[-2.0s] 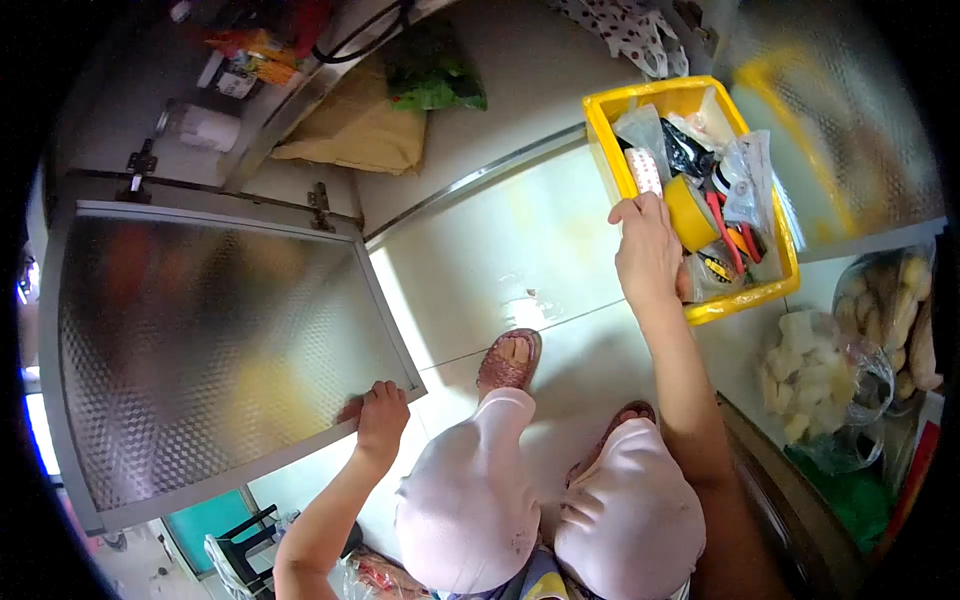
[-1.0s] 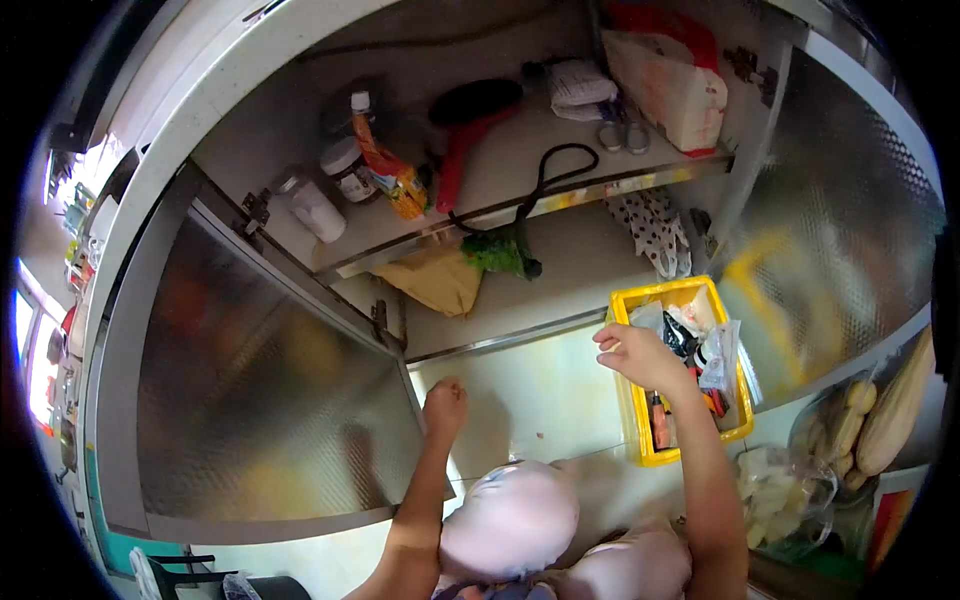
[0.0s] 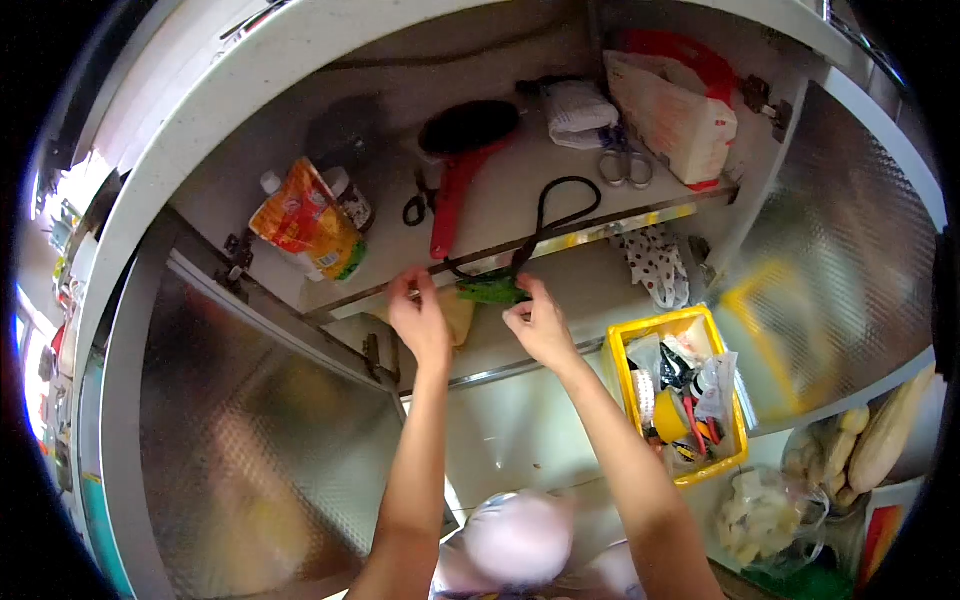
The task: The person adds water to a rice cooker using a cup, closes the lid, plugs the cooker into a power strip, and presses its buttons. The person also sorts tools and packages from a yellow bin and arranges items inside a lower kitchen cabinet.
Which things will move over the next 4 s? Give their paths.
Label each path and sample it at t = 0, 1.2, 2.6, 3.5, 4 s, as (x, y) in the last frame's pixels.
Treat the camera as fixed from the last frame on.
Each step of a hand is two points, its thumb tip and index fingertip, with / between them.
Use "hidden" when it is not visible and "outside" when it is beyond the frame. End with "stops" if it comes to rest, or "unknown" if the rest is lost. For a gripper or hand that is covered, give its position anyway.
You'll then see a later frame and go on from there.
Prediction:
red electric hairbrush with black cord: (461, 159) (437, 164) (454, 163) (411, 198) (411, 198)
left hand: (426, 279)/(410, 272) (417, 228)/(410, 232) (428, 188)/(432, 199) (500, 245)/(502, 220) (589, 349)/(597, 341)
right hand: (508, 313)/(525, 274) (517, 277)/(516, 251) (501, 307)/(495, 292) (522, 277)/(536, 250) (688, 347)/(691, 334)

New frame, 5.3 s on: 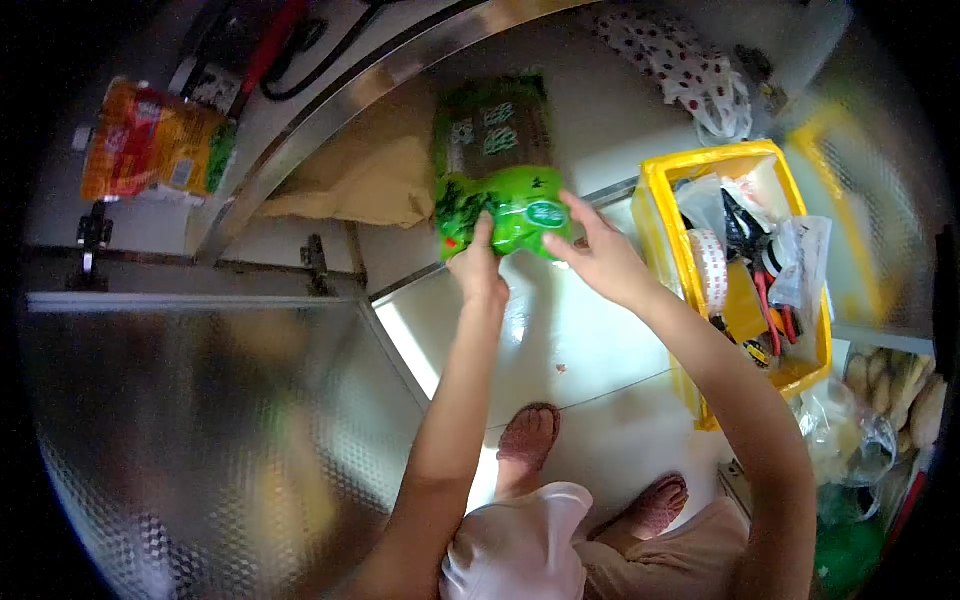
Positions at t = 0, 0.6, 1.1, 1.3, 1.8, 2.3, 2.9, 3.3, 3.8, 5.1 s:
yellow plastic bin of tools: (735, 277) (735, 277) (735, 277) (735, 277) (738, 279) (733, 274) (694, 287) (643, 218) (622, 107) (587, 69)
green noodle packet: (497, 168) (428, 211) (451, 179) (452, 182) (454, 184) (454, 184) (454, 184) (454, 184) (454, 184) (478, 171)
left hand: (485, 213)/(472, 211) (451, 288)/(425, 263) (447, 249)/(432, 236) (450, 257)/(420, 255) (711, 270)/(660, 239) (700, 255)/(679, 248) (630, 275)/(609, 234) (565, 201)/(547, 172) (568, 102)/(522, 75) (469, 230)/(437, 214)
right hand: (550, 240)/(567, 197) (468, 275)/(474, 231) (477, 246)/(490, 205) (494, 270)/(510, 225) (802, 252)/(811, 238) (797, 265)/(813, 244) (783, 292)/(800, 261) (735, 204)/(750, 184) (693, 86)/(720, 58) (528, 269)/(533, 208)

